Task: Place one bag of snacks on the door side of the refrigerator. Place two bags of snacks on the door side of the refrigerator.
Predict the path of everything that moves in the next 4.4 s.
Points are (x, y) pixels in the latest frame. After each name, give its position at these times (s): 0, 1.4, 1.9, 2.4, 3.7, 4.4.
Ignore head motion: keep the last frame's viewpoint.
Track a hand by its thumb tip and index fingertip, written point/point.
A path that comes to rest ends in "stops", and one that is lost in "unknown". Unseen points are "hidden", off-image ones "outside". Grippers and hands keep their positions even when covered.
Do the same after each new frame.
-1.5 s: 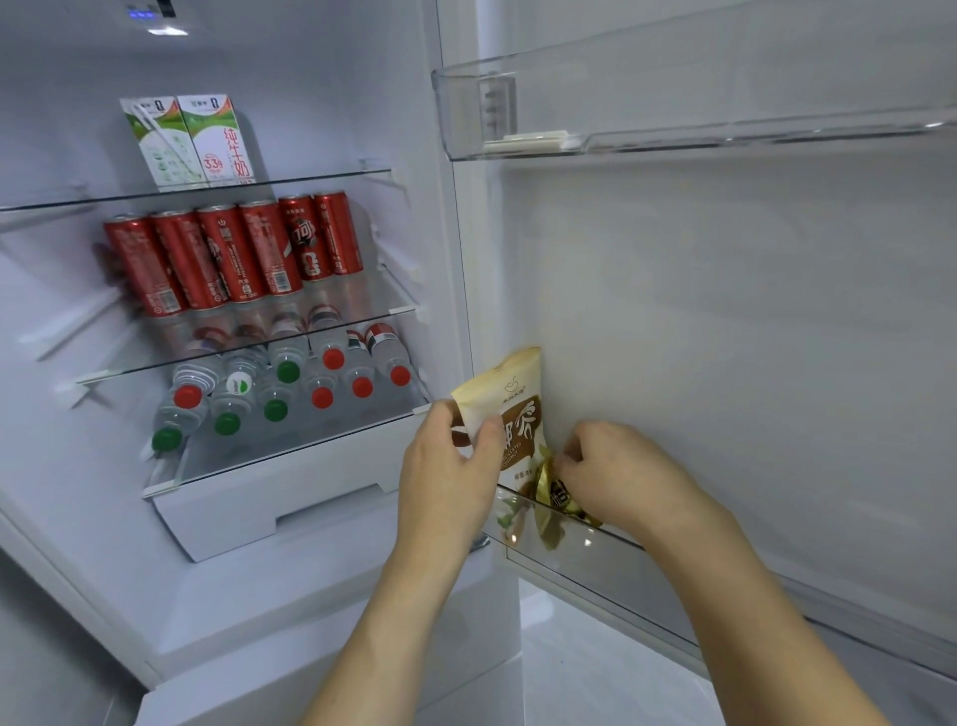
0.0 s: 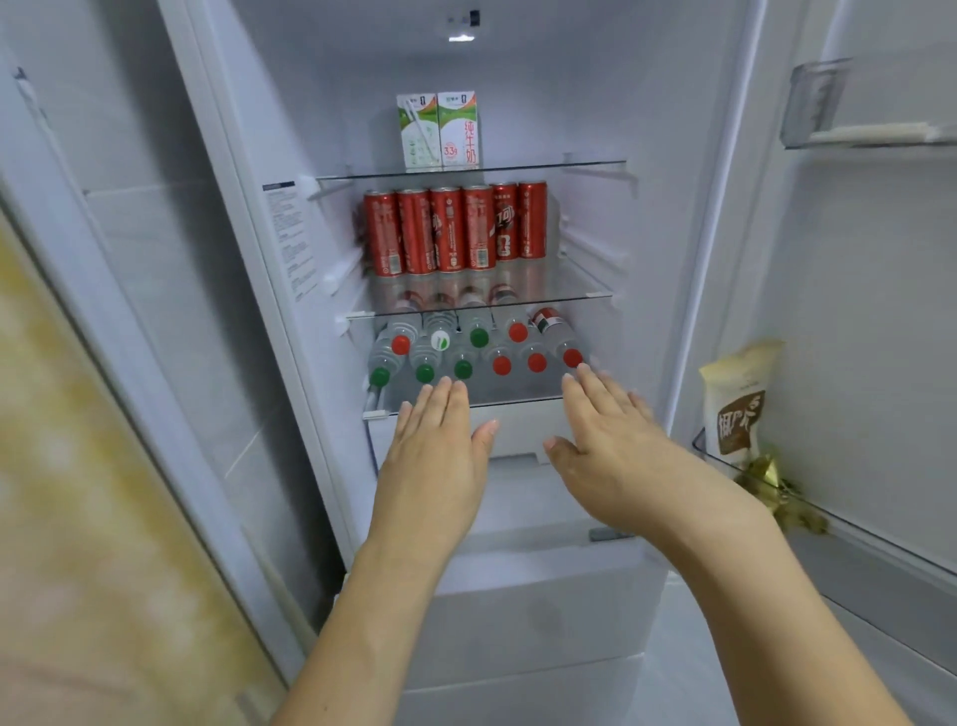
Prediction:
left hand: (490, 415)/(457, 369) outside unknown
right hand: (549, 426)/(565, 363) outside/(67, 674) outside unknown

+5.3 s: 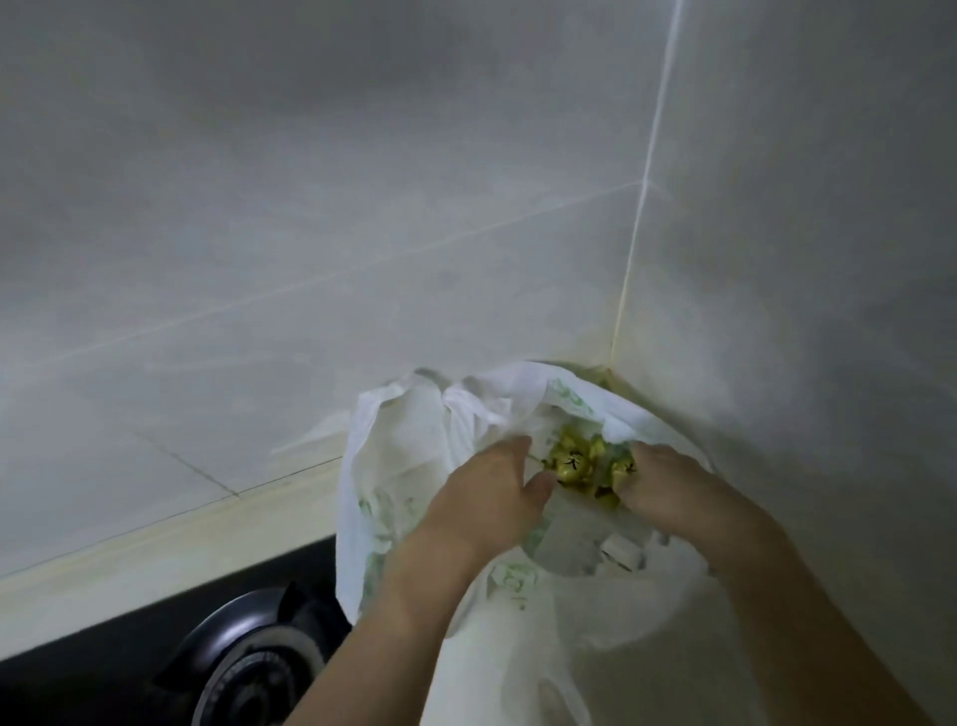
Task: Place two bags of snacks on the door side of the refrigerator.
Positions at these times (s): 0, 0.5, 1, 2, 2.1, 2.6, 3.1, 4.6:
gold foil snack bag: (571, 458) (574, 451) (556, 445) (456, 451) (406, 457) outside hidden hidden
gold foil snack bag: (616, 473) (613, 474) (610, 486) (556, 451) (529, 450) (189, 660) outside hidden
left hand: (552, 464)/(532, 439) (573, 459)/(553, 469) (565, 466)/(544, 461) (481, 478)/(466, 477) (433, 482)/(418, 482) outside outside unknown
right hand: (623, 475)/(629, 474) (599, 482)/(613, 450) (605, 487)/(617, 452) (546, 468)/(548, 419) (512, 471)/(520, 412) (165, 698)/(154, 593) outside unknown

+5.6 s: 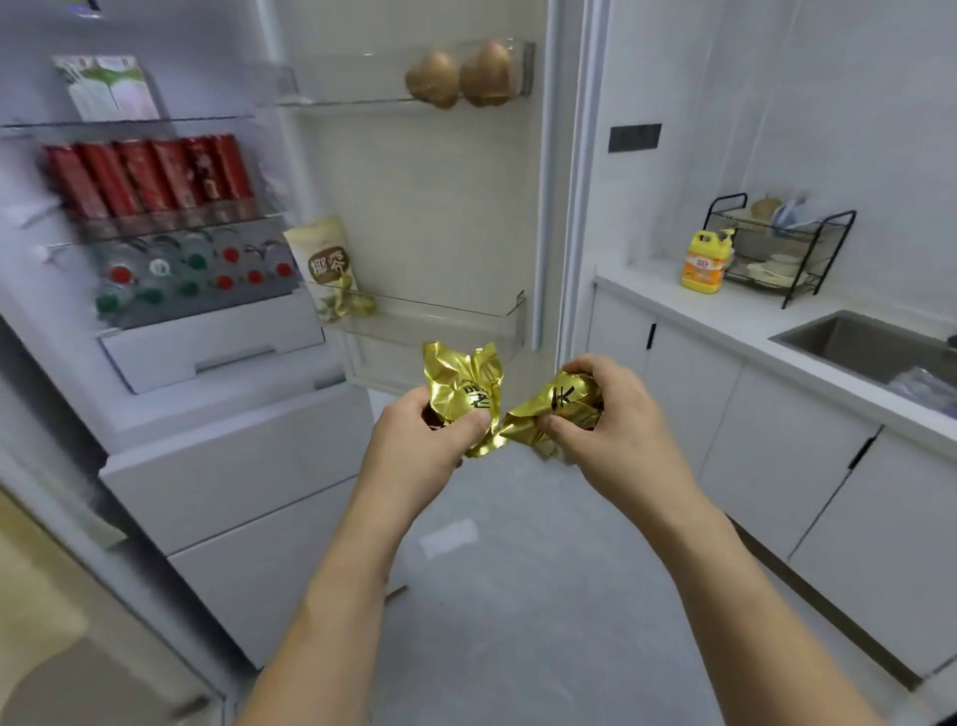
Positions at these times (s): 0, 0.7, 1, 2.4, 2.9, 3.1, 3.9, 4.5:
gold foil snack bag: (464, 389) (358, 273) (336, 207) (376, 277) (376, 282) (376, 284) (337, 269) (337, 269)
gold foil snack bag: (559, 403) (412, 240) (381, 202) (382, 279) (378, 284) (377, 285) (343, 270) (343, 270)
left hand: (489, 414)/(474, 417) (387, 300)/(383, 303) (355, 237)/(346, 233) (372, 280)/(388, 273) (372, 282)/(385, 275) (370, 281)/(385, 274) (335, 259)/(331, 252) (219, 279)/(189, 255)
right hand: (543, 419)/(555, 373) (430, 294)/(440, 256) (394, 251)/(403, 217) (408, 307)/(417, 291) (413, 307)/(415, 293) (414, 306)/(416, 305) (362, 274)/(381, 251) (251, 285)/(261, 255)

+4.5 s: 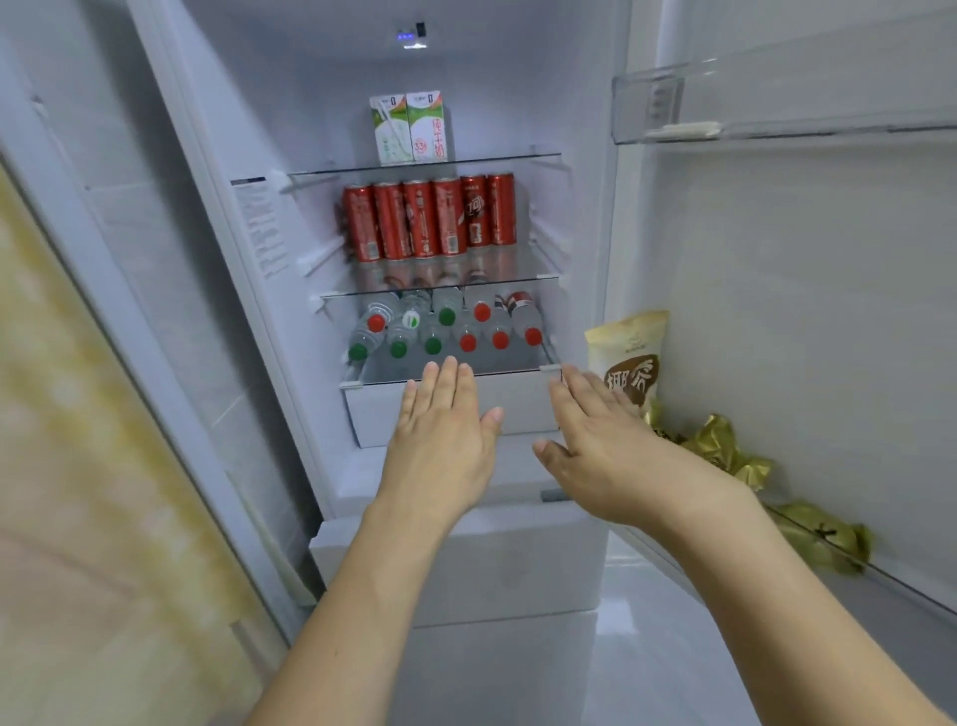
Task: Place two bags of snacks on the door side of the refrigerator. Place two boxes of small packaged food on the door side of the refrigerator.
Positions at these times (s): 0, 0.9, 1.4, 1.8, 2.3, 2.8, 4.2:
left hand: (493, 402)/(460, 354) (9, 696)/outside outside unknown
right hand: (539, 428)/(554, 369) (140, 662)/(158, 550) outside unknown

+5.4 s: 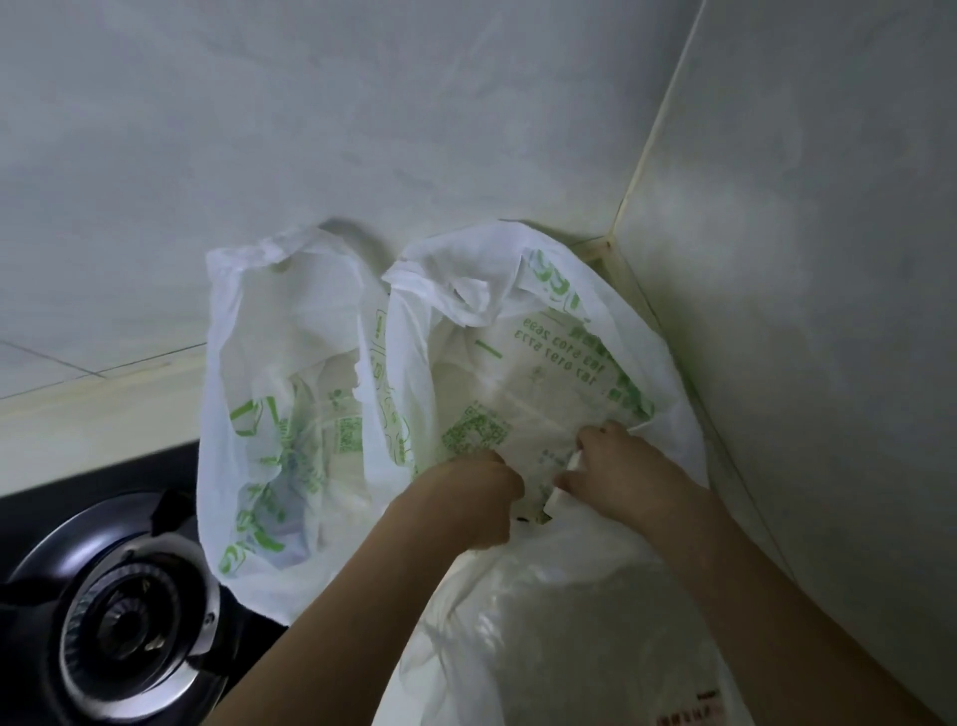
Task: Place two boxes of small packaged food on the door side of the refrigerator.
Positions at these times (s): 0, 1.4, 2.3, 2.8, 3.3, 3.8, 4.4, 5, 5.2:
small white food box with blue lid: hidden (567, 500) (586, 507) (571, 493) (544, 427) (270, 563) hidden hidden hidden
small white food box with blue lid: hidden (611, 448) (640, 426) (635, 419) (645, 402) (589, 523) hidden hidden hidden
left hand: (494, 520)/(519, 489) (562, 510)/(550, 491) (576, 517)/(597, 478) (573, 510)/(561, 473) (551, 433)/(525, 437) (282, 583)/(250, 594) unknown
right hand: (550, 472)/(577, 444) (597, 461)/(615, 441) (621, 433)/(643, 421) (617, 429)/(640, 409) (627, 427)/(634, 391) (550, 568)/(550, 518) unknown

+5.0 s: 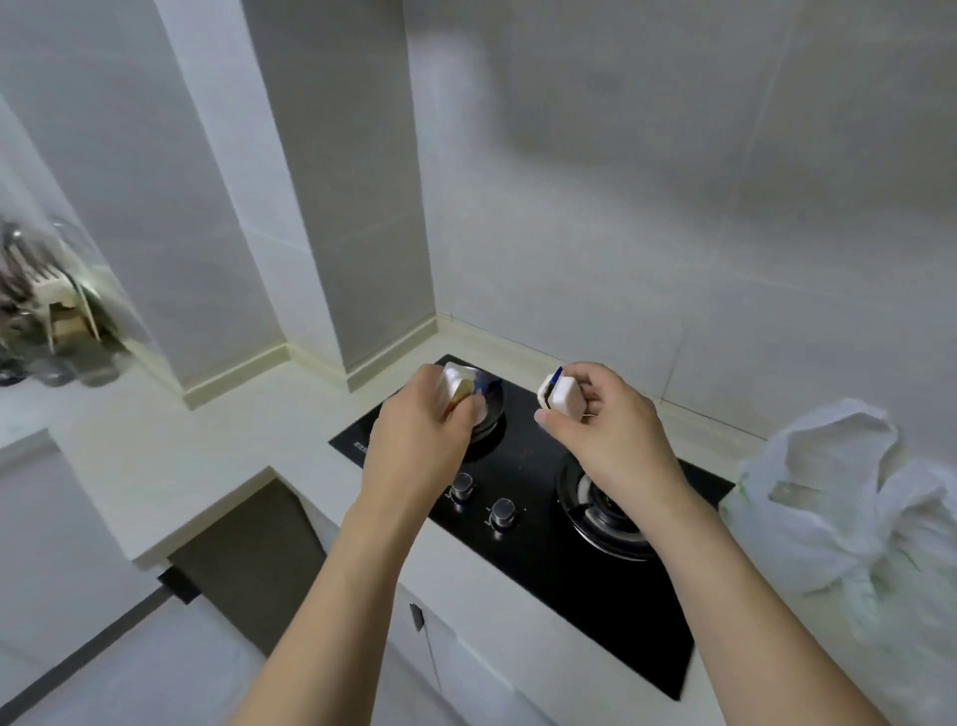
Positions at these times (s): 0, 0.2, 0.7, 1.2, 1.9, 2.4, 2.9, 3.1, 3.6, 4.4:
small white food box with blue lid: (462, 385) (392, 386) (132, 489) outside hidden hidden hidden hidden hidden hidden
small white food box with blue lid: (562, 395) (495, 386) (272, 429) outside hidden hidden hidden hidden hidden hidden
left hand: (473, 391)/(454, 402) (409, 389)/(391, 406) (159, 481)/(140, 495) outside unknown
right hand: (537, 413)/(554, 381) (469, 404)/(486, 371) (250, 460)/(257, 415) outside unknown

